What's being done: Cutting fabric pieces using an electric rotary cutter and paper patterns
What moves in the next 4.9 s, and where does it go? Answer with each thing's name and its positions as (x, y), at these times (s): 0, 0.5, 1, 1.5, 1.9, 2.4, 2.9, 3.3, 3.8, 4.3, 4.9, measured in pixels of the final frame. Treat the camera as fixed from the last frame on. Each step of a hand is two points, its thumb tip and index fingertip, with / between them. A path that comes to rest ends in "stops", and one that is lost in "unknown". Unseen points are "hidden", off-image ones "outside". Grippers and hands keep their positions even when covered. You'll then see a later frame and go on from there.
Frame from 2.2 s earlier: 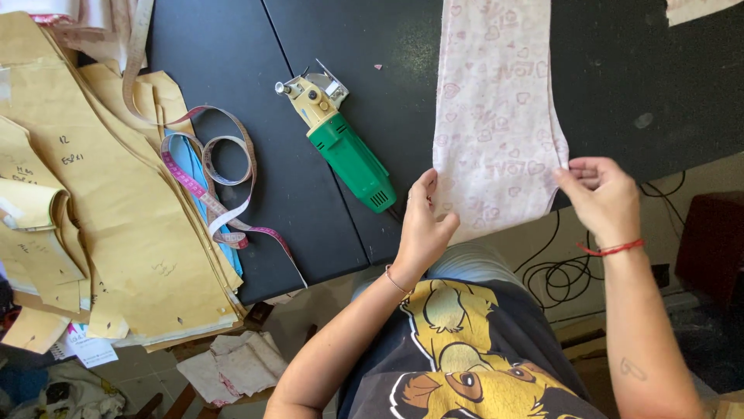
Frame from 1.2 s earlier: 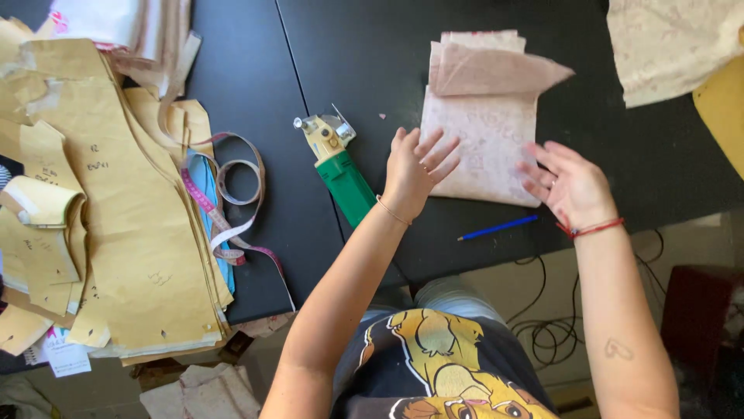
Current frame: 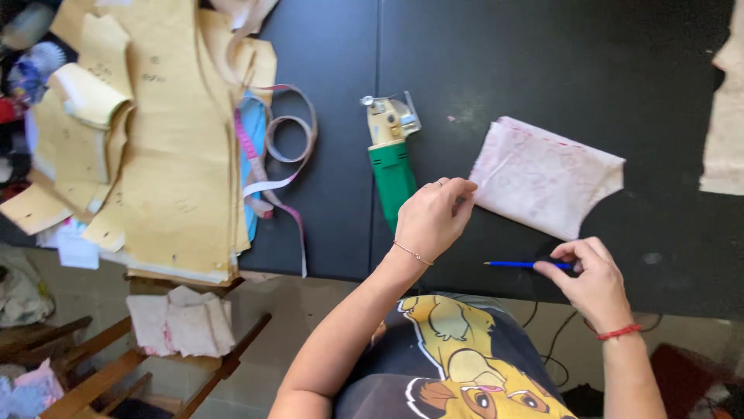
blue ballpoint pen: (529, 265) (527, 234) (396, 252) (418, 302) (458, 313) (439, 267) (464, 316) (457, 316) (464, 319) (417, 320) (413, 306)
roll of masking tape: (288, 139) (293, 136) (358, 239) (369, 270) (387, 270) (393, 272) (394, 280) (398, 288) (402, 287) (374, 237) (383, 233)
left hand: (466, 197)/(471, 192) (285, 161)/(293, 151) (305, 267)/(310, 263) (325, 261)/(338, 272) (358, 285)/(371, 294) (362, 287)/(369, 298) (366, 295)/(375, 307) (370, 305)/(377, 315) (373, 304)/(379, 316) (354, 298)/(380, 259) (375, 264)/(377, 260)
right hand: (539, 266)/(553, 259) (507, 241)/(514, 229) (368, 238)/(378, 184) (386, 281)/(398, 236) (459, 299)/(429, 279) (414, 310)/(471, 212) (388, 293)/(423, 301) (395, 281)/(411, 302) (403, 277)/(415, 304) (379, 270)/(391, 245) (381, 254)/(381, 248)

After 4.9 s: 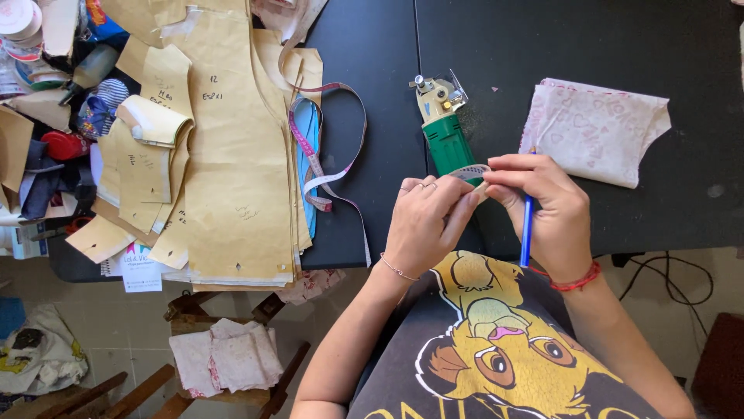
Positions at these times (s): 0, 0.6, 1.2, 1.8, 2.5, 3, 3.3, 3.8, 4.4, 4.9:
small cut piece of pale pink printed fabric: (595, 130) (595, 130) (595, 130) (587, 122) (585, 123) (281, 299) (213, 389) (247, 356) stops
blue ballpoint pen: (528, 221) (526, 212) (612, 158) (579, 143) (594, 158) (458, 250) (393, 250) (381, 265) (398, 217) (387, 161)
roll of masking tape: (467, 179) (465, 186) (346, 156) (346, 162) stops
left hand: (476, 197)/(474, 196) (479, 189)/(474, 186) (367, 158)/(366, 138) (543, 158)/(538, 119) (583, 153)/(554, 141) (246, 376)/(223, 356) outside (246, 410)/(238, 415) (214, 360)/(230, 366) (266, 328)/(277, 337)
right hand: (484, 182)/(483, 175) (501, 175)/(500, 191) (600, 149)/(605, 147) (583, 135)/(590, 134) (583, 153)/(598, 144) (388, 261)/(397, 264) (338, 284)/(346, 283) (323, 300)/(324, 299) (365, 271)/(381, 243) (411, 278)/(416, 250)

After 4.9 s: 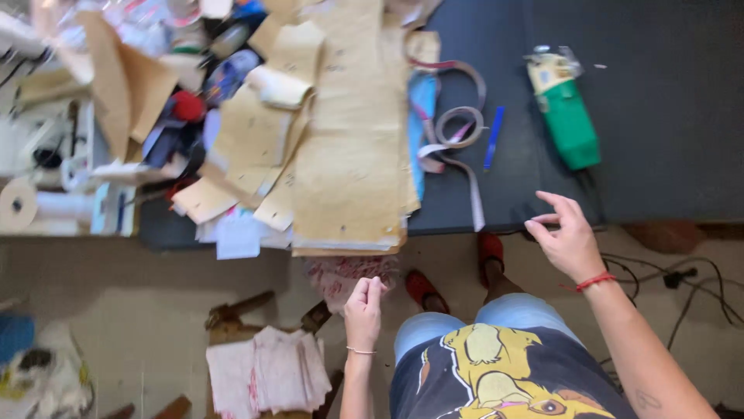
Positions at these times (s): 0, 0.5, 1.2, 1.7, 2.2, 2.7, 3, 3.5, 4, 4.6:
yellow paper pattern pieces: hidden outside outside outside (438, 98) outside stops
large pink love-print fabric sheet: outside outside outside outside outside outside outside outside (713, 26) outside
left hand: (376, 281)/(384, 294) (525, 223)/(526, 245) (722, 242)/(698, 240) outside (368, 122)/(361, 126) (738, 64)/(722, 41) outside outside unknown
right hand: (533, 224)/(537, 196) outside outside outside (704, 129)/(683, 111) outside outside outside outside outside

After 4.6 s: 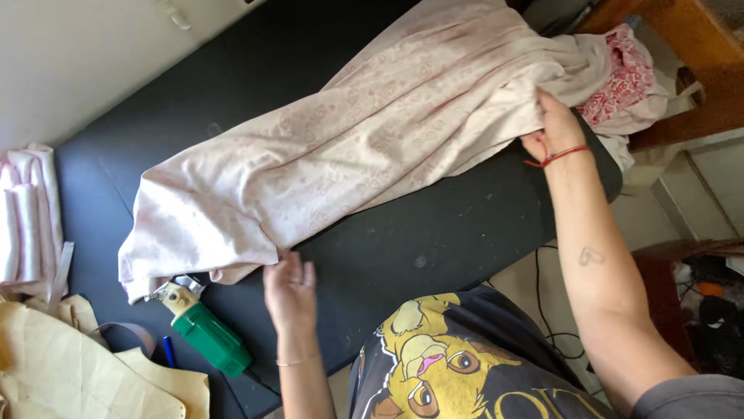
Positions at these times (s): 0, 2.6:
large pink love-print fabric sheet: (378, 140) (394, 178)
left hand: (286, 262)/(280, 256) (193, 352)/(190, 350)
right hand: (530, 86)/(524, 95) (633, 94)/(621, 83)

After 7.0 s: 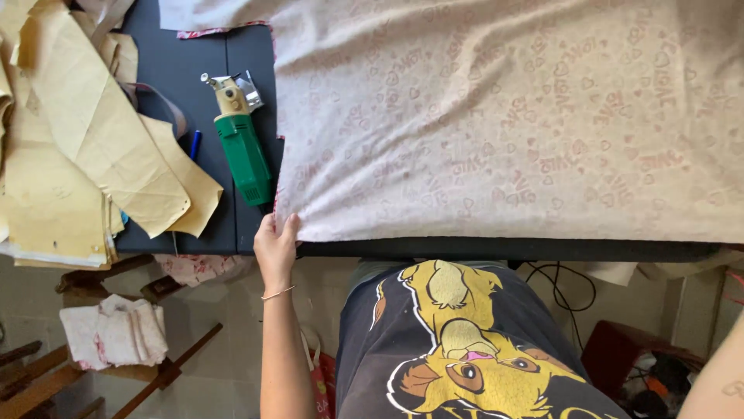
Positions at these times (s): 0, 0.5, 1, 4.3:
large pink love-print fabric sheet: (500, 122) (493, 129) (493, 136) (453, 152)
left hand: (293, 216)/(288, 218) (285, 231)/(277, 230) (294, 238)/(281, 236) (277, 236)/(273, 237)

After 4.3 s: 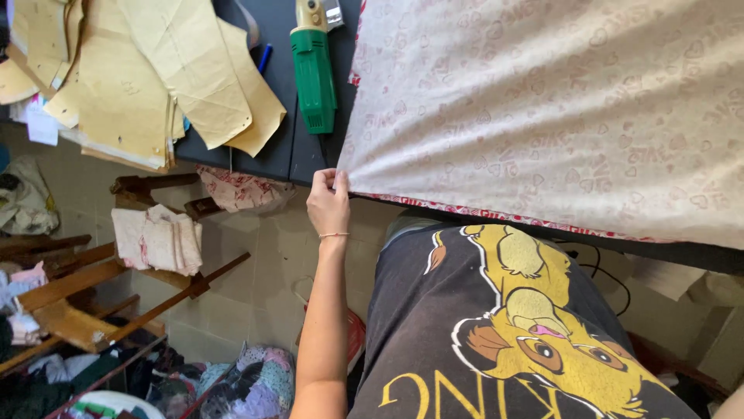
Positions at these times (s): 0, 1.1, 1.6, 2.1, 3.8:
large pink love-print fabric sheet: (546, 116) (552, 82) (542, 88) (530, 95) (574, 117)

